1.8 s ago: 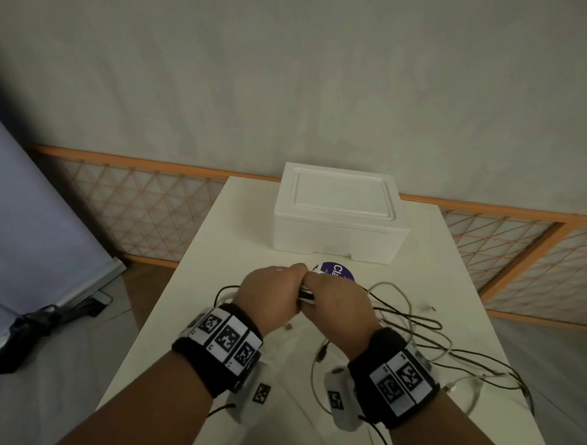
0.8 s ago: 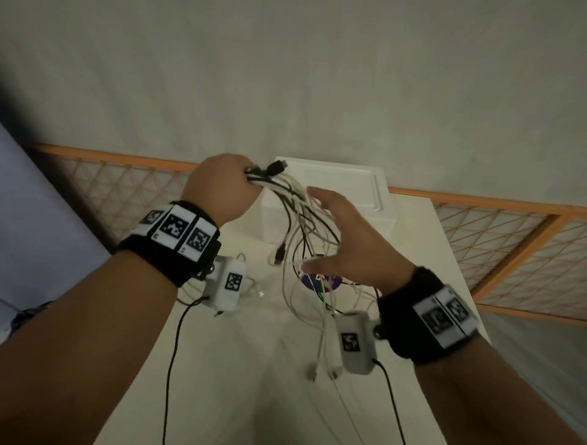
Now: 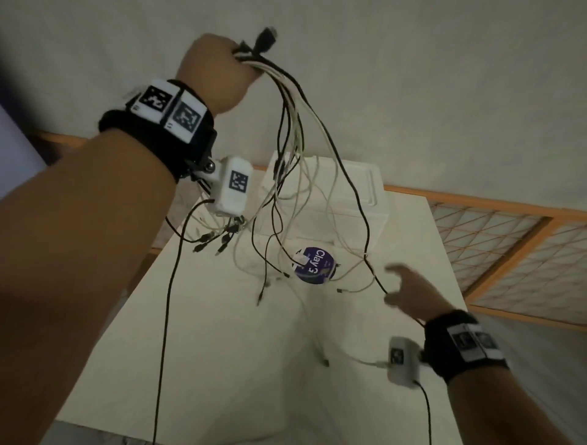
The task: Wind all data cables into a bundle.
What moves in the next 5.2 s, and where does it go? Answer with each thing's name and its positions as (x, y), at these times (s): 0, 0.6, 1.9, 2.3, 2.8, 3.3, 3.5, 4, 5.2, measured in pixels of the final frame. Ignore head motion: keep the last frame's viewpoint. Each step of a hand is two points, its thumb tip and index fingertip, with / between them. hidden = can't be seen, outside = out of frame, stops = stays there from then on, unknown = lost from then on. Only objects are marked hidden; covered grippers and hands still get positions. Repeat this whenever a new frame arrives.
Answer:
bunch of black and white data cables: (292, 156) (312, 180) (287, 195) (270, 171) (255, 167) (271, 215) (266, 242) (266, 261) (342, 274)
left hand: (261, 62)/(245, 81) (280, 106)/(264, 122) (255, 154)/(248, 164) (215, 105)/(206, 118) (197, 87)/(191, 105) (265, 162)/(262, 167) (273, 214)/(281, 181) (282, 218)/(287, 150) (253, 253)/(247, 257)
right hand: (386, 298)/(382, 269) (314, 224)/(324, 211) (294, 203)/(301, 165) (318, 263)/(320, 262) (341, 341)/(359, 313) (279, 166)/(294, 106) (277, 203)/(279, 153) (280, 216)/(278, 214) (250, 273)/(249, 219)

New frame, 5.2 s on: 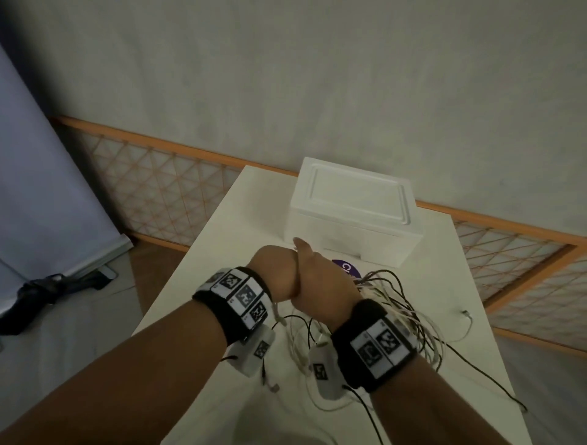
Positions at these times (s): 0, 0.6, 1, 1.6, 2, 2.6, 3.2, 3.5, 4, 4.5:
bunch of black and white data cables: (390, 303) (308, 295) (308, 298) (290, 291) (291, 282) (266, 263) (259, 262) (267, 285) (274, 280) (268, 278)
left hand: (294, 270)/(287, 273) (296, 302)/(271, 317) (311, 282)/(317, 300) (270, 233)/(273, 249) (201, 224)/(203, 245) (270, 232)/(276, 220) (271, 265)/(279, 256) (279, 264)/(286, 260) (280, 260)/(285, 265) (281, 266)/(283, 270)
right hand: (294, 293)/(294, 236) (300, 272)/(311, 277) (302, 272)/(308, 272) (299, 307)/(302, 302) (359, 315)/(364, 316) (272, 274)/(270, 252) (235, 263)/(258, 232) (267, 237)/(264, 228) (265, 238)/(274, 204) (270, 257)/(257, 239)

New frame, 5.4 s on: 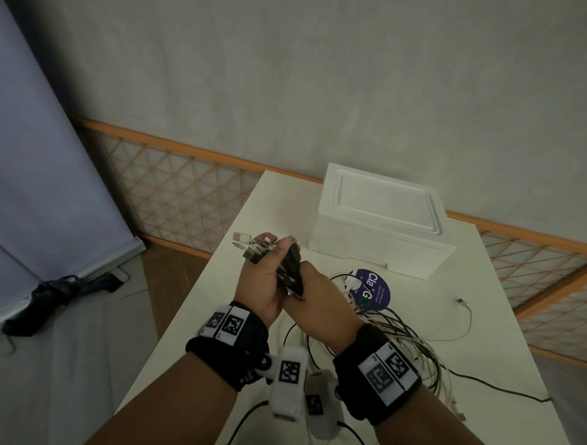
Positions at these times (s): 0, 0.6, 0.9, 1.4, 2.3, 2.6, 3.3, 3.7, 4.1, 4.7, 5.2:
bunch of black and white data cables: (293, 280) (293, 267) (299, 261) (289, 253) (292, 265) (289, 261) (283, 263) (296, 248) (305, 293) stops
left hand: (288, 242)/(282, 243) (269, 232)/(282, 236) (259, 232)/(300, 241) (313, 253)/(333, 253) (250, 226)/(270, 239) (273, 234)/(279, 236) (273, 231)/(283, 235) (311, 277)/(308, 247) (311, 278)/(320, 263) (314, 283)/(311, 255) (308, 263)/(310, 258)
right hand: (285, 291)/(290, 279) (282, 265)/(288, 266) (284, 269)/(289, 252) (287, 259)/(292, 257) (301, 274)/(304, 271) (304, 262)/(303, 250) (296, 270)/(292, 252) (286, 264)/(291, 260) (267, 266)/(285, 259) (272, 245)/(290, 238) (293, 226)/(291, 236)

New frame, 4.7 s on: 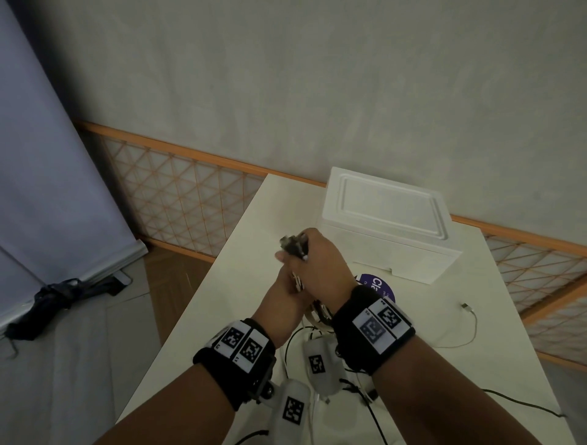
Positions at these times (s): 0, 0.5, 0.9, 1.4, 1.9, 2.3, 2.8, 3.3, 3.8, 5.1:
left hand: (318, 290)/(316, 262) (313, 270)/(315, 265) (305, 271)/(304, 270) (303, 271)/(302, 271) (292, 273)/(300, 265) (306, 274)/(314, 266) (300, 269)/(311, 253) (304, 268)/(307, 261) (303, 254)/(306, 250) (297, 254)/(305, 249)
right hand: (276, 252)/(294, 244) (297, 232)/(295, 242) (322, 230)/(318, 233) (316, 218)/(319, 231) (310, 227)/(318, 227) (283, 247)/(296, 219) (279, 250)/(297, 211) (314, 225)/(314, 222) (286, 236)/(302, 237) (274, 243)/(293, 232)

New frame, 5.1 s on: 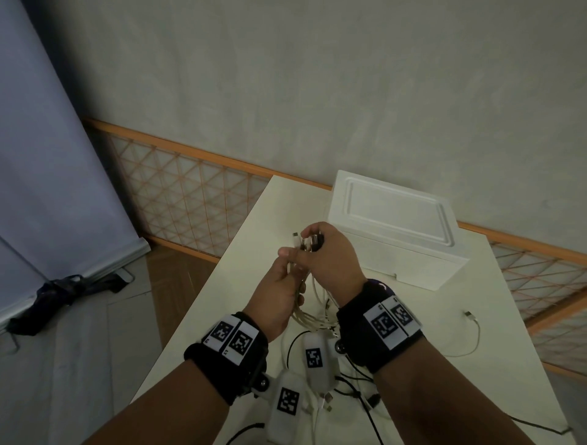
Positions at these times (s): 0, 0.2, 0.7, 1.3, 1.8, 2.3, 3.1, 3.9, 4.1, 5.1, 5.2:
bunch of black and white data cables: (314, 307) (312, 297) (307, 294) (308, 303) (319, 301) (319, 292) (313, 289) (318, 287) (317, 284) (341, 292) (341, 292)
left hand: (304, 258)/(312, 253) (305, 267)/(313, 263) (267, 225)/(283, 245) (256, 224)/(284, 219) (321, 286)/(332, 246) (313, 266)/(327, 245) (301, 245)/(311, 237) (309, 272)/(323, 242) (303, 265)/(315, 232) (348, 265)/(362, 249) (345, 269)/(363, 247)
right hand: (281, 247)/(300, 236) (301, 239)/(310, 235) (289, 250)/(292, 236) (286, 242)/(282, 229) (301, 240)/(305, 227) (312, 245)/(312, 223) (303, 235)/(303, 222) (311, 229)/(317, 219) (314, 230)/(319, 220) (319, 229)/(324, 218) (319, 236)/(324, 223)

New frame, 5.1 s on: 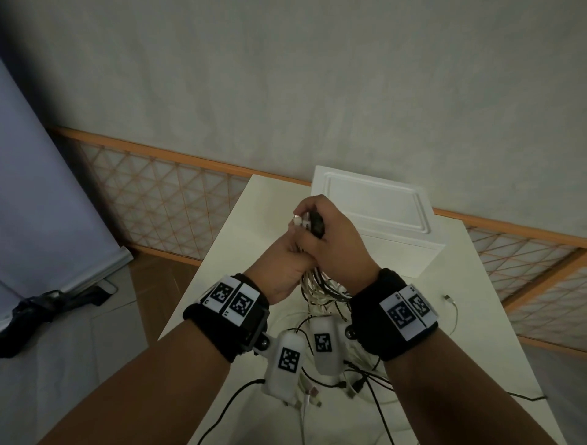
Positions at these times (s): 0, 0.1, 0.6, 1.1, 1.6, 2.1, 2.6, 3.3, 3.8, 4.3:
bunch of black and white data cables: (317, 286) (317, 286) (307, 281) (301, 281) (298, 279) (310, 280) (316, 286) (311, 297) (301, 284) (297, 262)
left hand: (324, 259)/(336, 242) (321, 264)/(336, 240) (282, 242)/(306, 231) (298, 238)/(294, 235) (290, 235)/(283, 220) (304, 249)/(301, 224) (322, 267)/(333, 257) (319, 264)/(323, 268) (294, 209)/(304, 227) (257, 196)/(286, 210)
right hand: (291, 225)/(295, 214) (292, 233)/(296, 219) (302, 230)/(312, 221) (297, 232)/(306, 223) (292, 230)/(301, 221) (305, 228)/(301, 206) (294, 235)/(296, 219) (294, 219)/(290, 211) (287, 251)/(283, 251) (298, 266)/(303, 258)

